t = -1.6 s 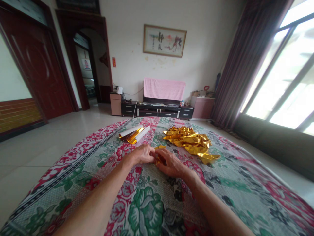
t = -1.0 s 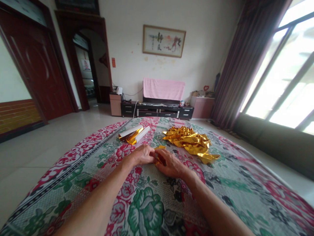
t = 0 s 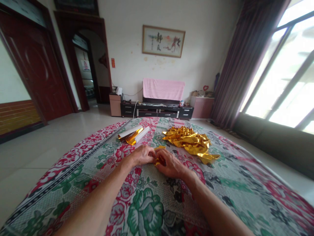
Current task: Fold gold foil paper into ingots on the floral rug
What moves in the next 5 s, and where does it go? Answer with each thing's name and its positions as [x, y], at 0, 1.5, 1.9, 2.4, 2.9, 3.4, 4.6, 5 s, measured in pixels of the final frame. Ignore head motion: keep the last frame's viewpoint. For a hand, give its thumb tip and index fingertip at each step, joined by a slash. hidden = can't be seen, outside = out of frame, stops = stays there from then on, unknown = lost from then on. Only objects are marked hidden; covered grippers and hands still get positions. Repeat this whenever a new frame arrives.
left hand: [155, 161]/[155, 158] [154, 164]/[152, 162] [153, 165]/[152, 163] [151, 157]/[150, 157] [148, 157]/[149, 157] [149, 155]/[151, 155] [154, 159]/[159, 154] [152, 156]/[158, 152]
right hand: [159, 164]/[159, 162] [158, 165]/[155, 163] [158, 164]/[155, 163] [157, 164]/[156, 162] [157, 165]/[157, 163] [157, 164]/[156, 163] [167, 165]/[159, 165] [163, 165]/[157, 165]

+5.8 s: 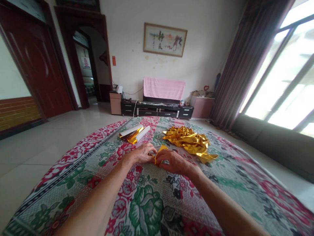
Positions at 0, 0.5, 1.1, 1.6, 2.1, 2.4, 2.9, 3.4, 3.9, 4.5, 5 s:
left hand: [154, 161]/[157, 155] [155, 161]/[157, 155] [153, 154]/[157, 152] [153, 158]/[155, 157] [155, 160]/[155, 157] [154, 160]/[155, 156] [155, 160]/[156, 157] [155, 160]/[156, 157] [155, 159]/[155, 158] [152, 154]/[155, 155] [152, 156]/[154, 157]
right hand: [160, 165]/[156, 167] [162, 163]/[157, 166] [165, 162]/[156, 161] [163, 164]/[154, 163] [163, 162]/[155, 163] [164, 159]/[157, 161] [170, 153]/[164, 152] [167, 153]/[162, 150] [159, 158]/[157, 160] stops

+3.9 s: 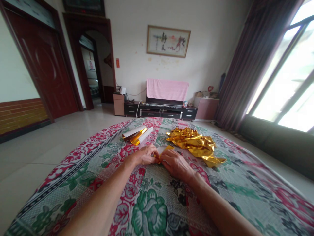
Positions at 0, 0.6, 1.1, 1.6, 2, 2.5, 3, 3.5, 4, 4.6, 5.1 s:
left hand: [158, 161]/[158, 160] [155, 155]/[158, 157] stops

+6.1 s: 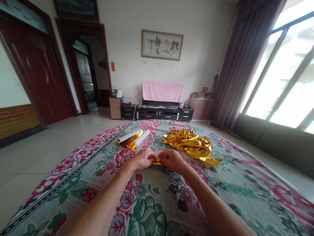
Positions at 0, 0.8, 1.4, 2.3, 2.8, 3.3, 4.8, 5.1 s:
gold foil sheet with white backing: [157, 159] [160, 158] [161, 157] [166, 158] [166, 157] [163, 156] stops
left hand: [151, 162]/[156, 162] [147, 157]/[153, 158] [156, 159]/[157, 159] [165, 163]/[167, 163] [166, 164]/[170, 165] [161, 162]/[166, 164] [159, 163]/[162, 165] [160, 161]/[161, 164]
right hand: [163, 158]/[159, 158] [168, 158]/[167, 152] [167, 159]/[167, 156] [170, 155]/[166, 155] [172, 156]/[166, 155] [167, 159]/[165, 157] [167, 161]/[165, 152] [166, 161]/[165, 153]

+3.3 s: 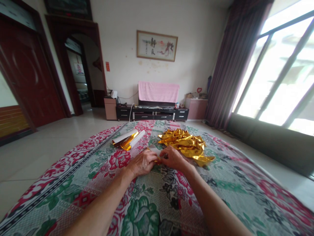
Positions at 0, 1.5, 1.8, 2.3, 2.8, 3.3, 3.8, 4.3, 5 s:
left hand: [156, 162]/[161, 163] [154, 163]/[157, 166] [155, 161]/[156, 164] [155, 157]/[156, 160] stops

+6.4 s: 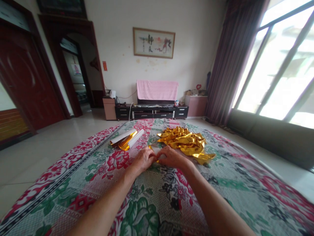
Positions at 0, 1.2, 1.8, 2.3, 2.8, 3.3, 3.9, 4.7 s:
gold foil sheet with white backing: [155, 153] [155, 154] [153, 155] [156, 156] [155, 157] [154, 158] stops
left hand: [155, 158]/[156, 158] [154, 159]/[155, 159] [143, 153]/[150, 151] [149, 156]/[152, 159] [150, 158]/[151, 159] [150, 157]/[152, 157] [149, 163]/[150, 162] [142, 156]/[148, 151]
right hand: [161, 160]/[156, 159] [160, 160]/[156, 159] [162, 160]/[156, 159] [164, 158]/[161, 149] [159, 159]/[158, 151] [160, 160]/[157, 157] [161, 161]/[159, 160] [164, 162]/[161, 160]

